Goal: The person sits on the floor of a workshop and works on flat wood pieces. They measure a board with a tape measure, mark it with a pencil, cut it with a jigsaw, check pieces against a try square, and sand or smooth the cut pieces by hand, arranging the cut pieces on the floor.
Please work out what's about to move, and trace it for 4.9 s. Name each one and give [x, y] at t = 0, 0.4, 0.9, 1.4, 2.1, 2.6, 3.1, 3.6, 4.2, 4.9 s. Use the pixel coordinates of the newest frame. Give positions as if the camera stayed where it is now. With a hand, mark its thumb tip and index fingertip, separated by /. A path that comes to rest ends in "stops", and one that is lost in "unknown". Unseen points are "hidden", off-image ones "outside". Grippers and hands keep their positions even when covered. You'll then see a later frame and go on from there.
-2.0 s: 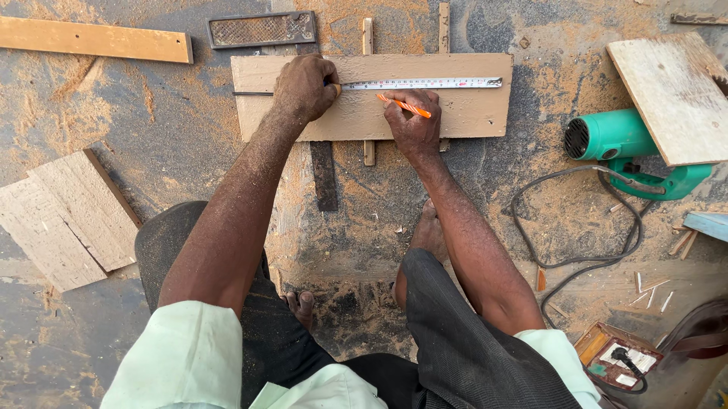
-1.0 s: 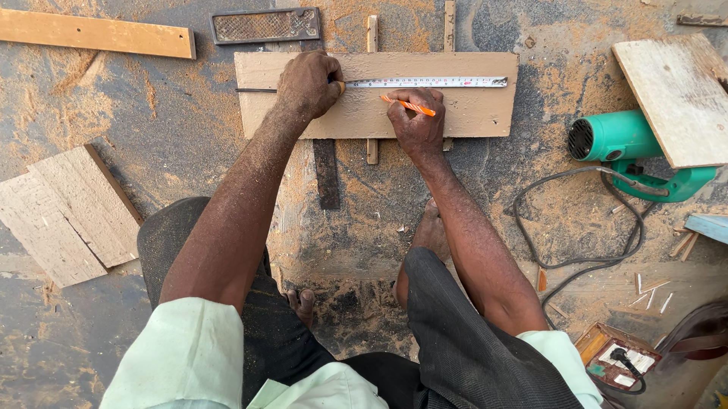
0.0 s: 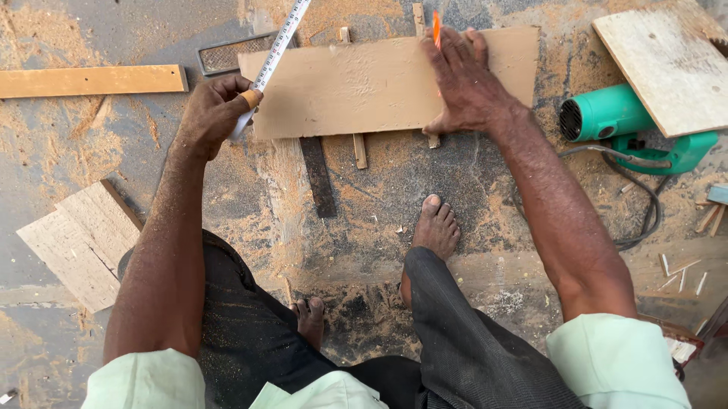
tan painted board: [389, 84] [419, 86] [421, 90] [421, 90] [421, 90] [421, 90] [421, 90] [433, 82] [439, 85] [433, 80]
blue tape measure: [240, 123] [320, 93] [398, 85] [391, 82] [386, 85] [384, 84] [209, 159] [176, 160] stops
orange pencil: [437, 31] [486, 50] [485, 158] [466, 195] [452, 217] [450, 216] [492, 254] [502, 253] stops
thin wooden support stick: [433, 140] [433, 140] [433, 140] [433, 140] [433, 140] [433, 140] [433, 140] [418, 138] [411, 140] [397, 141]
left hand: [259, 95]/[258, 98] [325, 93]/[323, 90] [390, 80]/[391, 80] [384, 80]/[386, 78] [371, 85]/[376, 84] [371, 85]/[376, 83] [222, 121]/[218, 118] [317, 105]/[292, 93] [315, 100]/[290, 93] [234, 44]/outside
right hand: [426, 145]/[425, 40] [446, 142]/[469, 47] [433, 179]/[471, 141] [425, 208]/[458, 176] [410, 228]/[436, 200] [407, 226]/[436, 199] [466, 250]/[495, 235] [405, 146]/[418, 134] [400, 154]/[419, 141] [452, 114]/[456, 117]

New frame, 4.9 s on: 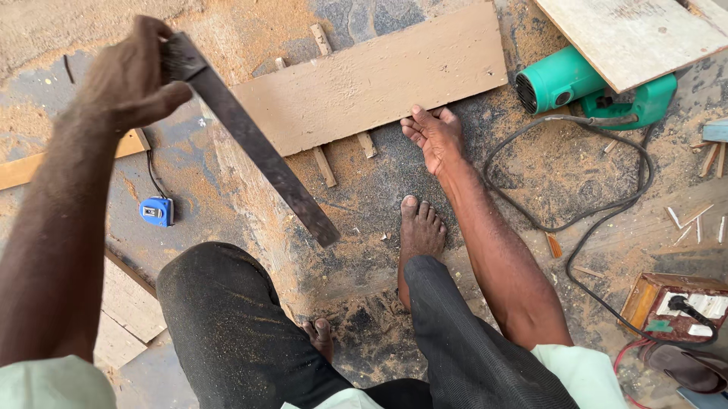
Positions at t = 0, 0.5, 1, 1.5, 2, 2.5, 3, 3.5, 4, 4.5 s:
tan painted board: [370, 82] [366, 81] [360, 74] [350, 87] stops
metal try square: [210, 89] [342, 74] [332, 72] [340, 81] [335, 78] [337, 82] [335, 82] [333, 82] [326, 81] [325, 80]
green power saw with wooden base: [603, 73] [603, 73] [603, 73] [603, 73] [625, 41] [459, 168] [427, 180] [426, 151] [415, 77] [498, 2]
left hand: [182, 90]/[161, 46] [335, 54]/[345, 18] [328, 51]/[311, 10] [346, 63]/[333, 25] [345, 63]/[323, 33] [351, 66]/[329, 30] [349, 63]/[332, 29] [348, 67]/[332, 30] [350, 65]/[335, 32] [358, 63]/[328, 30]
right hand: [414, 106]/[420, 108] [409, 107]/[416, 108] [414, 109]/[420, 110] [680, 153]/[640, 163] [724, 35]/[702, 24] [471, 207]/[504, 165] [430, 222]/[457, 186] [431, 188]/[456, 151] [426, 110]/[452, 67] [559, 16]/outside

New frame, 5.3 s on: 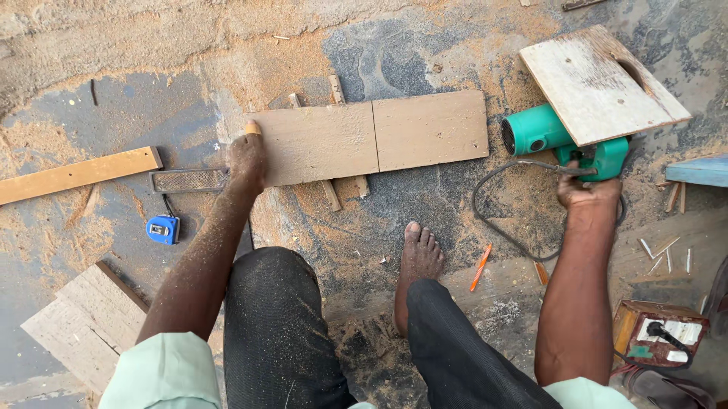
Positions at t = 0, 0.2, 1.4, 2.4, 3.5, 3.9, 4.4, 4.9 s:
tan painted board: [430, 130] [430, 130] [424, 158] [375, 236] [376, 235] [376, 235] [376, 235] [370, 232]
tan board offcut: [315, 143] [304, 142] [247, 198] [259, 204] hidden hidden hidden hidden
left hand: [252, 110]/[261, 136] [225, 110]/[249, 144] [412, 164]/[413, 149] [267, 188]/[275, 170] [364, 192]/[362, 180] [349, 190]/[348, 181] [351, 186]/[354, 179] [337, 248]/[313, 237]
right hand: [614, 148]/[592, 150] [482, 171]/[499, 156] [425, 206]/[438, 181] [371, 282]/[359, 266] outside outside [545, 300]/[535, 289] [418, 220]/[437, 200]

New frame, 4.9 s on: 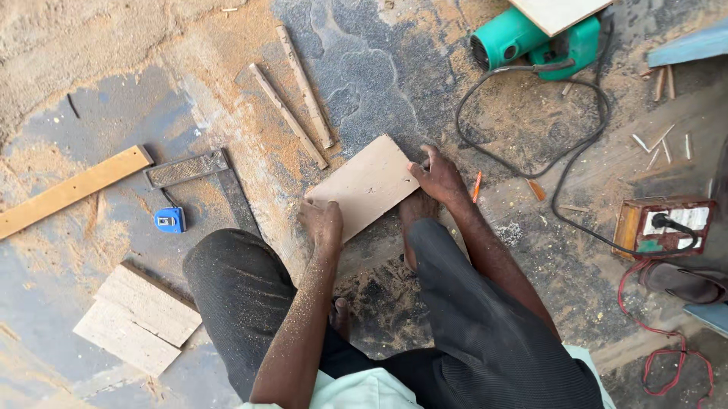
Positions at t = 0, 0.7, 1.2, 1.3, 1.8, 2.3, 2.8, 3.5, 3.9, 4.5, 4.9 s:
tan painted board: [362, 187] [376, 139] [288, 77] [243, 81] [293, 91] [344, 65] [330, 69] [324, 73] stops
blue tape measure: [169, 219] [169, 219] [169, 219] [169, 219] [169, 219] [169, 219] [169, 219] [169, 219] [175, 216] [329, 182] [356, 185]
orange pencil: [477, 187] [477, 187] [477, 187] [477, 187] [477, 187] [477, 187] [477, 187] [454, 154] [478, 197] [362, 173] [386, 170]
thin wooden support stick: [288, 116] [288, 116] [288, 116] [288, 116] [290, 102] [292, 88] [294, 88] [327, 152] stops
thin wooden support stick: [305, 86] [305, 86] [305, 86] [305, 86] [344, 63] [353, 97] [362, 131] stops
left hand: [334, 209]/[310, 204] [333, 155]/[318, 140] [262, 143]/[248, 141] [255, 152]/[238, 150] [305, 149]/[289, 151] [331, 145]/[312, 125] [334, 140]/[316, 130] [211, 149]/[207, 136] [195, 223]/[168, 206] [316, 156]/[332, 162] [370, 187]/[361, 172]
right hand: [405, 165]/[422, 142] [427, 136]/[428, 122] [374, 101]/[383, 91] [322, 108]/[340, 88] [346, 97]/[360, 84] [382, 80]/[383, 58] [368, 80]/[370, 60] [454, 153]/[461, 155] [472, 200]/[471, 197] [344, 181]/[342, 173] [375, 177]/[375, 175]

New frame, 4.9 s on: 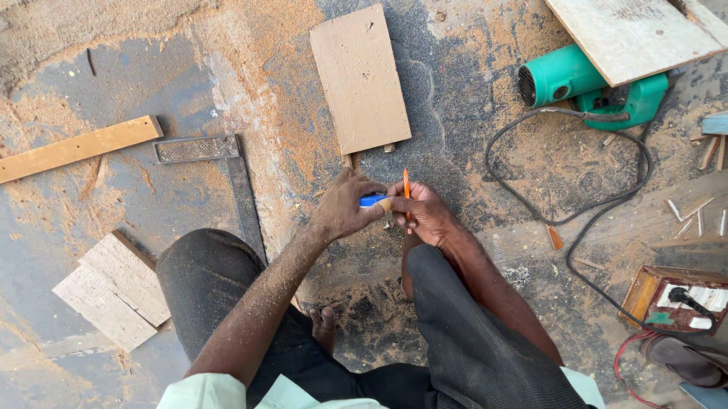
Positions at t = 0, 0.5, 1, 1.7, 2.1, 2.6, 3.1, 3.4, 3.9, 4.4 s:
blue tape measure: [372, 202] [330, 138] stops
orange pencil: [406, 191] [420, 109] [450, 139] [430, 136] [426, 130] [421, 128] stops
left hand: [386, 206]/[379, 187] [342, 138]/[332, 133] [344, 136]/[333, 132] [345, 134]/[333, 132] [345, 133]/[333, 131] [344, 133]/[333, 132] [334, 132]/[333, 124] stops
right hand: [393, 196]/[393, 194] [399, 111]/[403, 106] [456, 119]/[474, 100] [412, 133]/[410, 125] [412, 130]/[409, 123] stops

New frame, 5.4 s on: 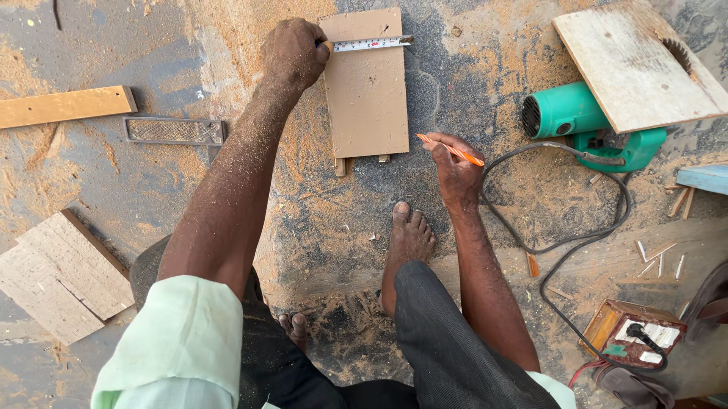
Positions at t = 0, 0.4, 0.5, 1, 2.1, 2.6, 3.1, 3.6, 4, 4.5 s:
blue tape measure: [321, 48] [315, 44] [316, 45] [316, 45] [320, 187] [299, 232] stops
orange pencil: [452, 150] [438, 112] [431, 85] [413, 41] [454, 223] [455, 273] stops
long yellow wooden strip: [66, 106] [66, 106] [66, 106] [66, 106] [66, 106] [66, 106] [93, 94] [386, 79] [366, 100] [367, 100]
left hand: [330, 38]/[326, 38] [327, 37]/[319, 34] [327, 39]/[319, 35] [332, 39]/[321, 35] [348, 189]/[340, 172] [193, 127]/[144, 125] [196, 128]/[209, 102] [357, 101]/[347, 43] [350, 82]/[348, 59] [379, 95]/[358, 38]
right hand: [434, 145]/[431, 135] [417, 111]/[415, 102] [407, 84]/[408, 78] [400, 46]/[395, 39] [440, 225]/[455, 241] [448, 239]/[458, 246] [410, 220]/[426, 195] [369, 207]/[409, 161] [359, 200]/[382, 160] [357, 191]/[384, 159]

